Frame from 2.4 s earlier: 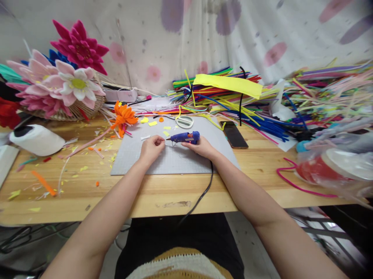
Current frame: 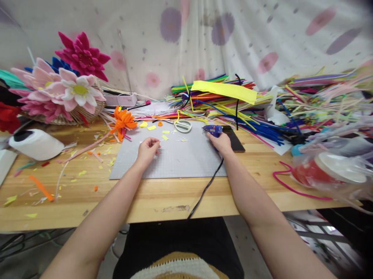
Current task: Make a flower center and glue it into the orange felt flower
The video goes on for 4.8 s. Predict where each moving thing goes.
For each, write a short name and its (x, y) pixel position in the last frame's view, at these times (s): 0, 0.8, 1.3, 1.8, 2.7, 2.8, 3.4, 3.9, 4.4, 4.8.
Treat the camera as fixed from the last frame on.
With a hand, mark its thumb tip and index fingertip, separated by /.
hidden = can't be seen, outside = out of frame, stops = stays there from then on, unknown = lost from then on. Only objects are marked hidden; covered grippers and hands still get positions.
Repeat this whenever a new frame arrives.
small yellow felt piece: (164, 138) (165, 137) (172, 143) stops
thin white stem piece: (160, 143) (153, 140) (156, 141) (165, 142) (171, 146) stops
left hand: (161, 142)/(159, 142) (153, 139)/(152, 138) (156, 140)/(155, 140) (166, 139)/(165, 140) (171, 145)/(171, 147) (171, 145)/(171, 147) (171, 146)/(170, 148) (171, 146)/(171, 149) (173, 145)/(172, 146) (173, 146)/(171, 145)
right hand: (207, 134)/(211, 137) (164, 137)/(169, 137) (172, 146)/(173, 142) (174, 144)/(175, 145) stops

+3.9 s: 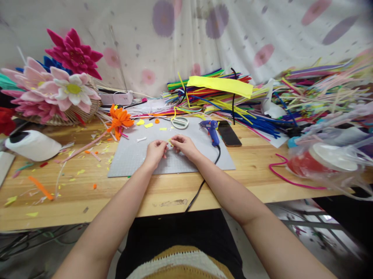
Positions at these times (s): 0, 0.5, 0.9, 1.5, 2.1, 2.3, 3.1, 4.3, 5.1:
left hand: (168, 143)/(168, 145) (170, 141)/(169, 143) (170, 142)/(168, 142) (173, 141)/(170, 142) (173, 143)/(172, 144) (173, 143)/(172, 144) (170, 139)/(167, 139) stops
right hand: (169, 141)/(171, 142) (169, 141)/(171, 142) (169, 140)/(172, 142) (167, 143)/(169, 144) (168, 143)/(172, 141) (169, 143)/(172, 140) (168, 141)/(171, 133) stops

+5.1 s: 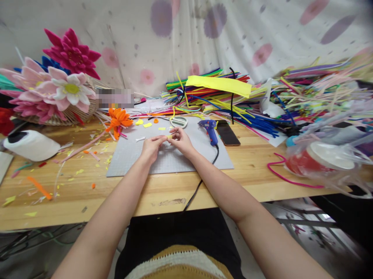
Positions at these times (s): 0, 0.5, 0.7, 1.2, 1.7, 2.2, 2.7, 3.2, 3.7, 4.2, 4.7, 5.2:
left hand: (169, 136)/(166, 137) (170, 137)/(166, 137) (169, 137)/(166, 137) (170, 138)/(168, 137) (169, 138)/(166, 139) (170, 138)/(165, 139) (168, 141)/(160, 142) (169, 136)/(167, 138) (169, 138)/(163, 141) (169, 138)/(165, 141) stops

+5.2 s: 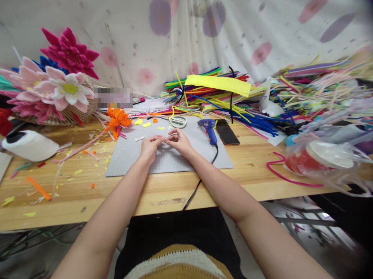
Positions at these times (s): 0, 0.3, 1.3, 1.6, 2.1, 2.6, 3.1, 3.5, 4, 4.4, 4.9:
blue hot glue gun: (209, 127) (209, 127) (209, 127) (209, 127) (209, 127) (209, 127) (211, 120) (187, 133) (187, 136) stops
right hand: (165, 142)/(170, 135) (165, 142)/(170, 135) (166, 142)/(171, 135) (167, 142)/(171, 134) (168, 140)/(173, 133) (209, 133)/(215, 135) (203, 123)/(205, 126) (180, 140)/(184, 144) (181, 143)/(186, 146) stops

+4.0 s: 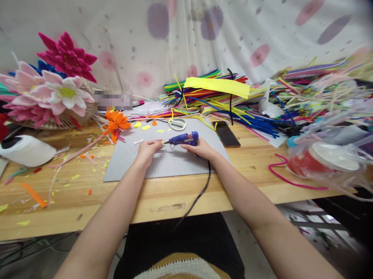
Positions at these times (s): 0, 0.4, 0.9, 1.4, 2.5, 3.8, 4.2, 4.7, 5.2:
blue hot glue gun: (186, 139) (186, 139) (186, 139) (187, 139) (187, 139) (214, 124) (206, 128) stops
left hand: (164, 144)/(162, 144) (164, 143)/(163, 144) (164, 144)/(163, 143) (164, 145)/(164, 145) (164, 145)/(164, 145) (167, 144)/(164, 144) (166, 142)/(163, 142) (171, 145)/(167, 147) (170, 139)/(168, 144)
right hand: (180, 146)/(186, 149) (180, 147)/(187, 150) (180, 147)/(188, 150) (180, 145)/(189, 150) (181, 147)/(188, 150) (205, 126)/(205, 131) (200, 131)/(210, 125) (164, 152)/(168, 137) (169, 147)/(176, 137)

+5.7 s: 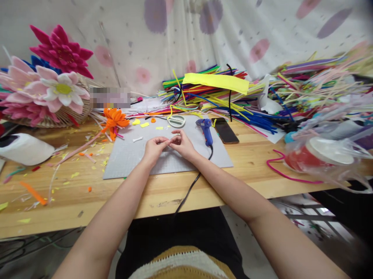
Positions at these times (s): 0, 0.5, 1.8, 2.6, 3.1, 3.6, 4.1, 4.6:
small yellow felt piece: (169, 142) (170, 143) (173, 142) (179, 135) (178, 133) (181, 133) (184, 133) (178, 133)
thin white stem piece: (169, 142) (172, 143) (174, 143) (175, 135) stops
left hand: (173, 141)/(169, 142) (152, 128)/(150, 135) (166, 135)/(164, 141) (155, 127)/(153, 130) (174, 139)/(172, 124) (177, 144)/(180, 128) (151, 132)/(145, 124) (128, 125)/(129, 125)
right hand: (168, 144)/(173, 134) (169, 144)/(173, 137) (174, 140)/(176, 137) (182, 138)/(182, 134) (178, 136)/(181, 132) (178, 140)/(178, 135) (185, 133)/(187, 130) (181, 131)/(181, 129)

